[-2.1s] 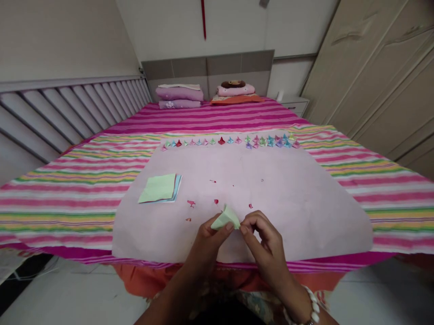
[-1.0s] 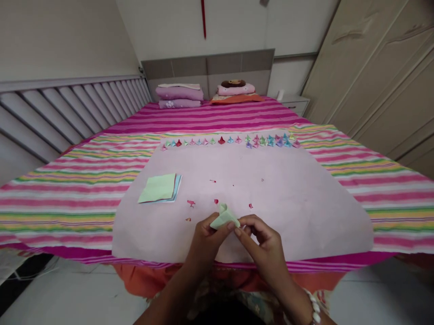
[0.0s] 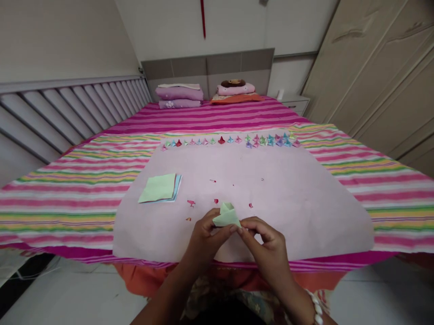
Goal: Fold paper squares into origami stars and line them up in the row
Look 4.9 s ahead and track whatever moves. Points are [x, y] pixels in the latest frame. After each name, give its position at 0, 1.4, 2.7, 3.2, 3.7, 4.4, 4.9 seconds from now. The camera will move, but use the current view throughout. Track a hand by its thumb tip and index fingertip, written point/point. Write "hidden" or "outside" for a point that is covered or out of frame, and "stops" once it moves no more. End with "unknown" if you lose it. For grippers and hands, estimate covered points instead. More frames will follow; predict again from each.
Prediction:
folded light green origami paper: [227, 216] [233, 218] [238, 226] [238, 228] [233, 224] [236, 216] [238, 219]
left hand: [236, 226]/[234, 227] [232, 221]/[237, 214] [231, 223]/[232, 230] [228, 218]/[229, 232] [243, 232]/[241, 237] [239, 226]/[238, 238] [239, 228]/[238, 239]
right hand: [239, 227]/[235, 228] [235, 222]/[235, 205] [237, 215]/[238, 218] [236, 211]/[239, 219] [233, 210]/[238, 219] [233, 205]/[240, 219] [238, 203]/[241, 217]

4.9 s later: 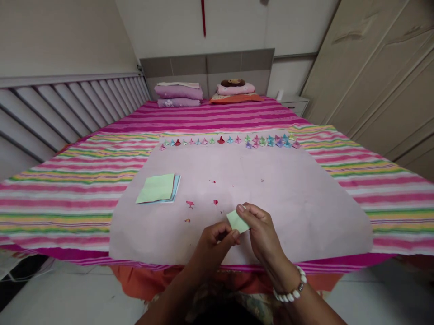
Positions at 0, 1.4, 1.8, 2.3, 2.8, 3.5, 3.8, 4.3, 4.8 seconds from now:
folded light green origami paper: [238, 221] [227, 221] [224, 222] [224, 229] [229, 228] [231, 228] [230, 228] [230, 225] [226, 222]
left hand: [239, 231]/[238, 242] [230, 225]/[220, 217] [232, 228]/[226, 220] [224, 220]/[224, 222] [230, 236]/[232, 221] [226, 231]/[229, 227] [228, 230]/[229, 232] [231, 232]/[221, 233] [226, 224]/[216, 213]
right hand: [238, 205]/[242, 220] [227, 235]/[233, 243] [224, 237]/[232, 245] [232, 234]/[233, 229] [235, 227]/[237, 221] [238, 231]/[237, 228] [240, 233]/[238, 232] [230, 231]/[236, 211] [236, 223]/[240, 201]

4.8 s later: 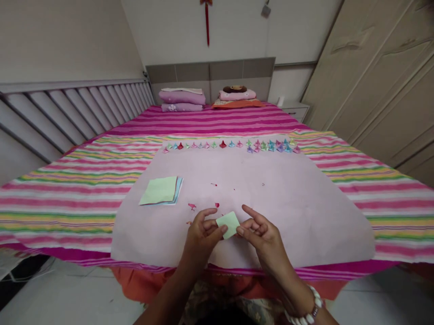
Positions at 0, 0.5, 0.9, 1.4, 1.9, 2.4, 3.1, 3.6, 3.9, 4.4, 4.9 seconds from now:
folded light green origami paper: [228, 224] [236, 233] [233, 221] [230, 224] [232, 233] [233, 234] [230, 229] [228, 232] [226, 229] [227, 221] [233, 230]
left hand: [228, 226]/[219, 215] [230, 239]/[230, 238] [223, 217]/[231, 219] [227, 224]/[230, 224] [226, 227]/[231, 226] [233, 237]/[225, 235] [234, 233]/[226, 225] [228, 225]/[223, 232] [220, 220]/[220, 228] [229, 226]/[229, 227] [228, 230]/[230, 236]
right hand: [238, 225]/[242, 204] [240, 234]/[233, 214] [240, 223]/[240, 211] [235, 225]/[233, 221] [238, 229]/[238, 224] [236, 233]/[233, 229] [230, 231]/[235, 235] [230, 227]/[233, 231] [232, 228]/[234, 231] [236, 223]/[238, 230] [235, 223]/[235, 231]

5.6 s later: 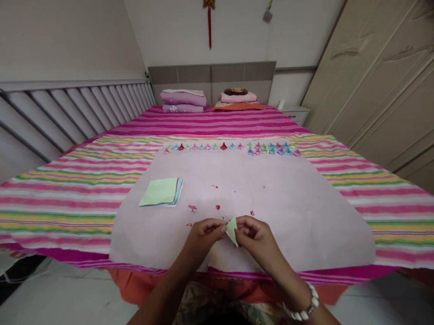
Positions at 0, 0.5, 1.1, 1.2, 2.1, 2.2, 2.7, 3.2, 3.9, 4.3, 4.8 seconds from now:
folded light green origami paper: [232, 230] [229, 226] [234, 225] [232, 225] [235, 222] [233, 221] [238, 224] [237, 223] [241, 233] stops
left hand: [227, 226]/[230, 229] [227, 228]/[233, 231] [228, 233]/[238, 226] [229, 232]/[237, 229] [236, 224]/[232, 222] [236, 222]/[227, 218] [236, 219]/[228, 216] [234, 225]/[236, 227] [237, 231]/[238, 233] [240, 230]/[237, 233] [241, 232]/[235, 223]
right hand: [230, 229]/[229, 228] [232, 227]/[226, 225] [237, 225]/[235, 218] [235, 225]/[234, 219] [230, 233]/[241, 234] [231, 231]/[240, 236] [232, 230]/[234, 240] [240, 226]/[236, 230] [239, 226]/[241, 230] [241, 225]/[243, 231] [242, 225]/[246, 233]

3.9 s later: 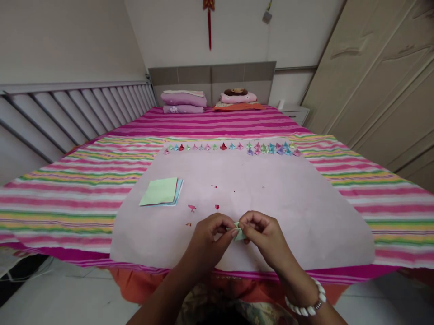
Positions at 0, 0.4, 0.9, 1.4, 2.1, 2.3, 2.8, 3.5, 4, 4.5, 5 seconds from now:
folded light green origami paper: [239, 232] [241, 234] [239, 235] [237, 236] [234, 228] [233, 230] [234, 230] [233, 232] [231, 232] [230, 229] [228, 226]
left hand: [235, 231]/[236, 232] [238, 229]/[235, 233] [239, 231]/[233, 222] [234, 224]/[229, 242] [240, 234]/[244, 249] [238, 232]/[239, 246] [233, 231]/[228, 228] [235, 236]/[230, 230] [232, 233]/[229, 231] [233, 232]/[229, 233] [232, 233]/[222, 218]
right hand: [237, 225]/[239, 229] [239, 225]/[241, 230] [240, 225]/[244, 232] [239, 224]/[242, 232] [238, 222]/[241, 229] [236, 225]/[238, 229] [235, 228]/[240, 219] [235, 237]/[239, 228] [233, 232]/[235, 233] [233, 235]/[236, 236] [228, 231]/[232, 235]

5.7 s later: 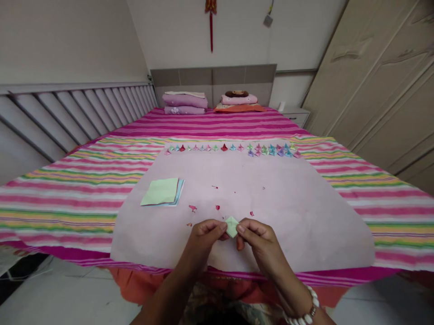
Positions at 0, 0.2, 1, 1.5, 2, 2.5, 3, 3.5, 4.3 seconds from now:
folded light green origami paper: [231, 227] [230, 230] [233, 232] [230, 229] [230, 229] [233, 237] [230, 231] [231, 230] [232, 237]
left hand: [229, 224]/[229, 233] [234, 227]/[230, 234] [232, 229]/[237, 240] [228, 228]/[229, 230] [230, 231]/[227, 229] [228, 234]/[231, 234] [233, 232]/[224, 227] [232, 232]/[231, 231] [235, 230]/[227, 240]
right hand: [238, 224]/[236, 237] [234, 228]/[238, 235] [232, 232]/[229, 233] [228, 235]/[232, 233] [233, 232]/[234, 230] [238, 234]/[240, 234] [238, 233]/[235, 221] [234, 231]/[236, 233] [233, 228]/[238, 236]

